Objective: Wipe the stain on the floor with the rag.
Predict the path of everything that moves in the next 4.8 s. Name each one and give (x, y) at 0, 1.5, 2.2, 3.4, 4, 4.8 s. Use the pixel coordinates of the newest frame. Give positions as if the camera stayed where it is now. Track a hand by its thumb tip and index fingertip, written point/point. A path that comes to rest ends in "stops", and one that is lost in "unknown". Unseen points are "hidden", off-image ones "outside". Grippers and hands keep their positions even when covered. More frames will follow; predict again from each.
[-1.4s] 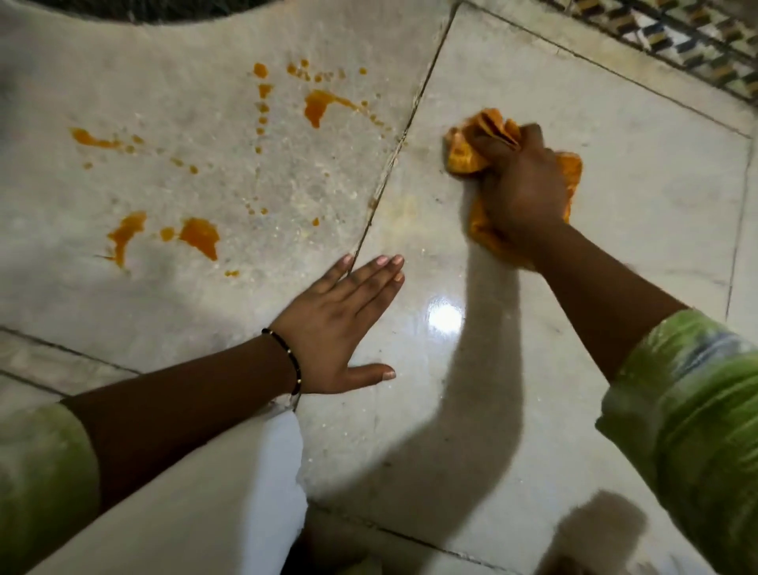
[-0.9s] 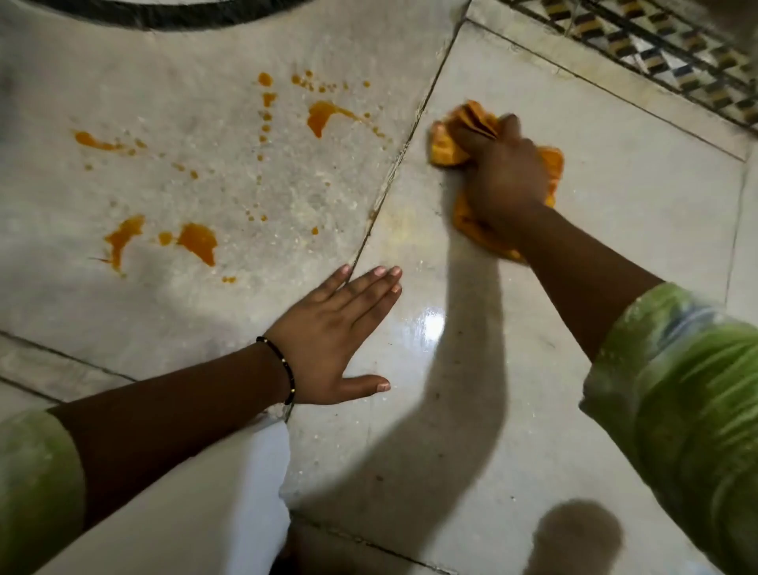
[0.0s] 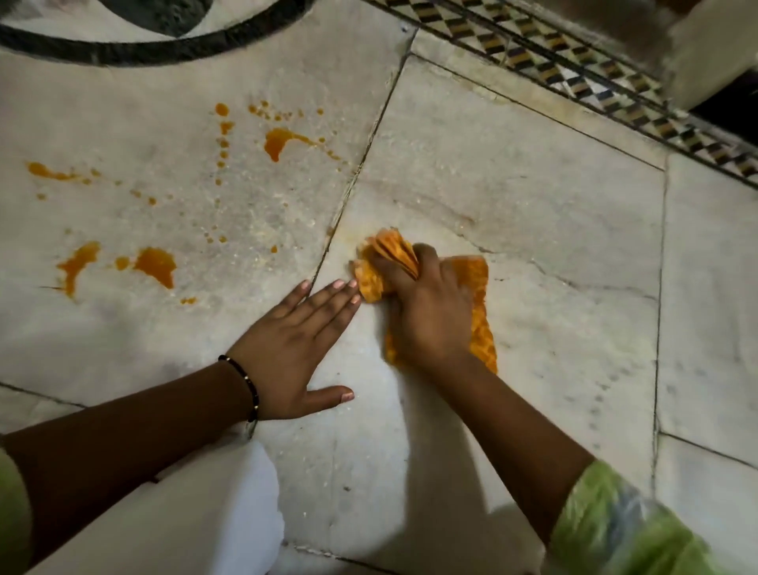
orange patterned rag: (426, 299) (309, 284) (283, 303) (310, 212) (368, 215) (387, 239)
left hand: (355, 385)/(352, 295) (74, 384)/outside (97, 346)/(16, 276) (88, 354)/(15, 286) (211, 308)/(187, 228) (212, 308)/(189, 234)
right hand: (387, 290)/(376, 254) (273, 291)/(236, 262) (250, 319)/(231, 288) (269, 219)/(263, 180) (330, 215)/(331, 177) (344, 234)/(367, 192)

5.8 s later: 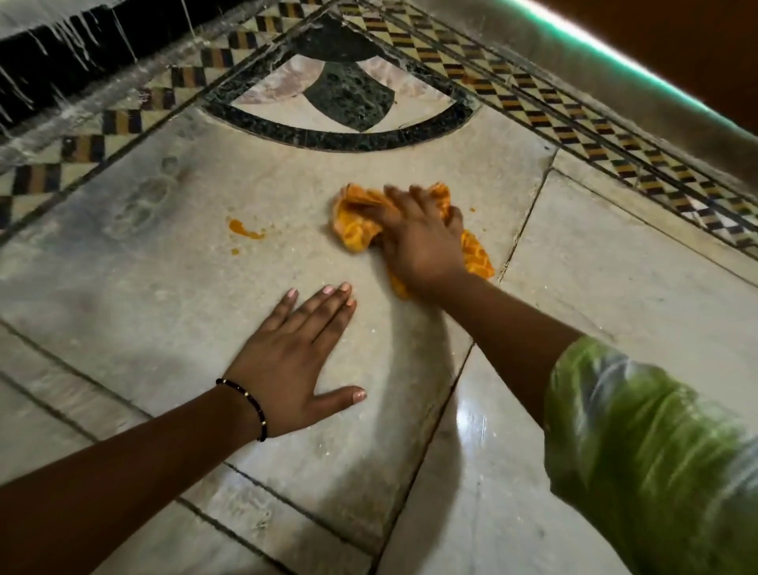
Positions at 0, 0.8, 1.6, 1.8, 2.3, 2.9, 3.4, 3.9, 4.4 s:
orange patterned rag: (409, 235) (469, 209) (437, 199) (446, 271) (449, 283) (463, 312) (490, 289) (479, 295) (479, 316)
left hand: (365, 384)/(347, 303) (365, 382)/(347, 301) (365, 386)/(349, 299) (365, 386)/(347, 300) (366, 388)/(347, 299) (366, 389)/(348, 300) (367, 386)/(349, 297) (367, 388)/(349, 295) (198, 377)/(133, 299)
right hand: (377, 232)/(364, 202) (438, 200)/(453, 175) (401, 190)/(412, 161) (422, 289)/(410, 249) (412, 299)/(419, 254) (420, 330)/(426, 284) (450, 285)/(468, 251) (436, 289)/(456, 255) (439, 306)/(455, 268)

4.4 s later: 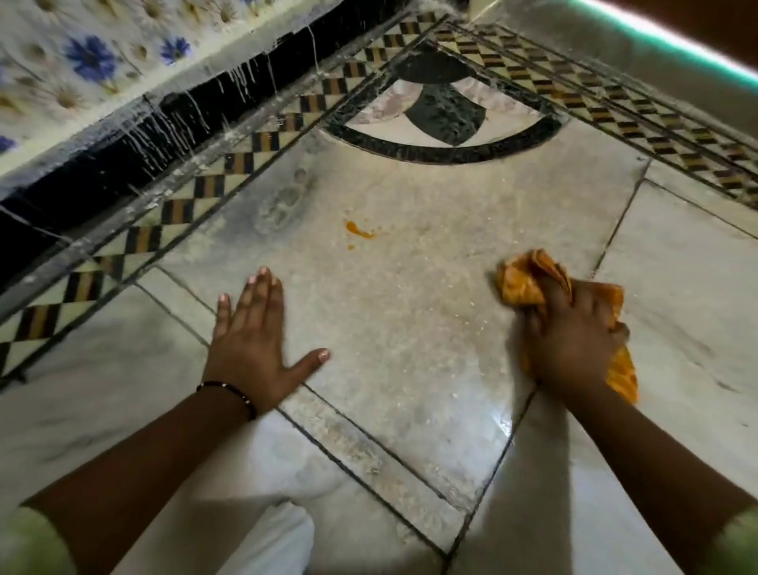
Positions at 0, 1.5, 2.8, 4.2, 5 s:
orange patterned rag: (566, 318) (370, 277) (475, 400) (494, 199) (598, 390)
left hand: (328, 346)/(276, 282) (324, 345)/(273, 280) (323, 348)/(275, 277) (426, 306)/(401, 233) (426, 305)/(396, 239)
right hand: (527, 305)/(544, 271) (337, 294)/(327, 260) (448, 423)/(435, 383) (464, 195)/(462, 166) (571, 403)/(558, 366)

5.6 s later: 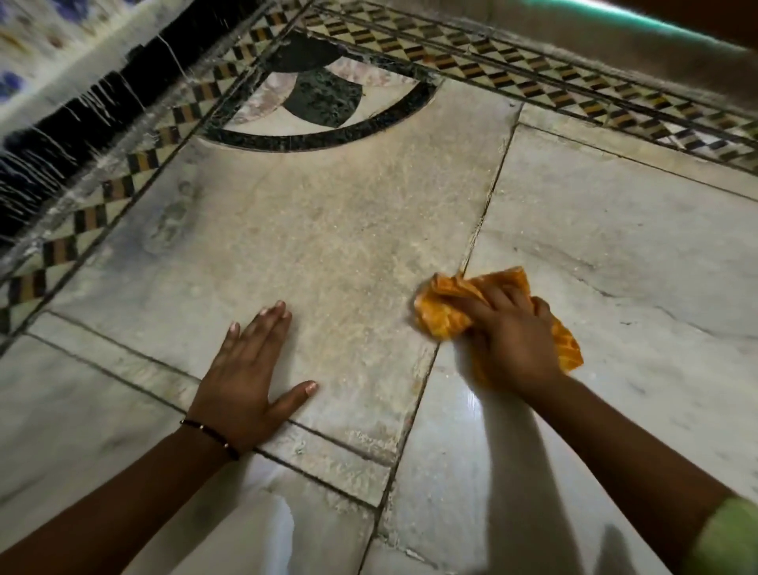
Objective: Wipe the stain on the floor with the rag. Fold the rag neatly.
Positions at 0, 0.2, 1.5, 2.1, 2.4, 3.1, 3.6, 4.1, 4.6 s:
orange patterned rag: (495, 320) (400, 266) hidden hidden hidden hidden hidden hidden hidden
left hand: (316, 377)/(290, 314) (320, 328)/(289, 271) unknown
right hand: (466, 321)/(447, 288) (371, 277)/(351, 252) unknown

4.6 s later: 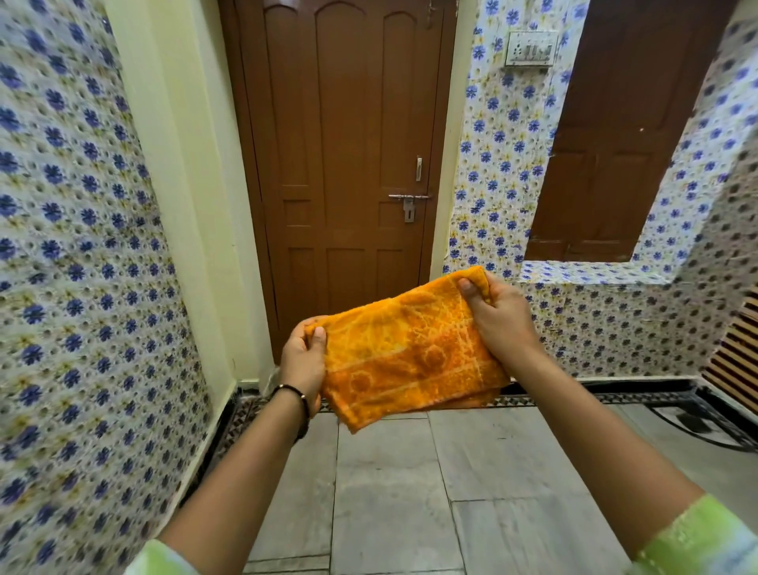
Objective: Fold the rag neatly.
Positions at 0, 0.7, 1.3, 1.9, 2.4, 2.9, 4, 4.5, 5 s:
orange patterned rag: (407, 350) (375, 390) (420, 384) (434, 383) (426, 386) (417, 389) (405, 374) (396, 362) (404, 343)
left hand: (317, 320)/(328, 317) (348, 334)/(335, 321) (351, 348)/(356, 355) (324, 307)/(329, 304) unknown
right hand: (461, 275)/(455, 290) (379, 397)/(383, 378) (494, 312)/(485, 308) (566, 313)/(551, 313) unknown

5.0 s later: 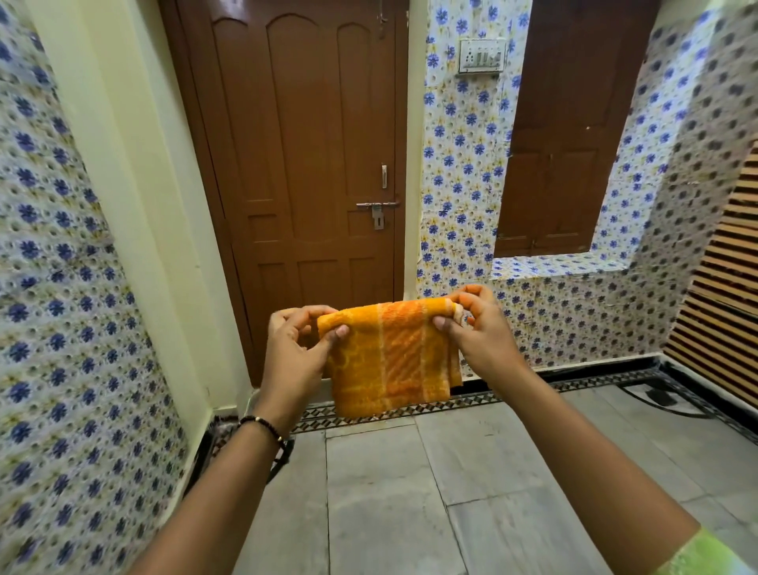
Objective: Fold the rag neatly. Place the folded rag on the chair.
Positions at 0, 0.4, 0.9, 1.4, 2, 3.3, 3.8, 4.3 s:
orange patterned rag: (392, 357) (409, 369) (559, 444) outside outside outside outside outside
left hand: (343, 323)/(337, 310) (343, 312)/(354, 319) (520, 405)/(521, 405) outside outside outside outside outside
right hand: (431, 313)/(434, 306) (458, 306)/(449, 317) (622, 427)/(594, 434) outside outside outside unknown

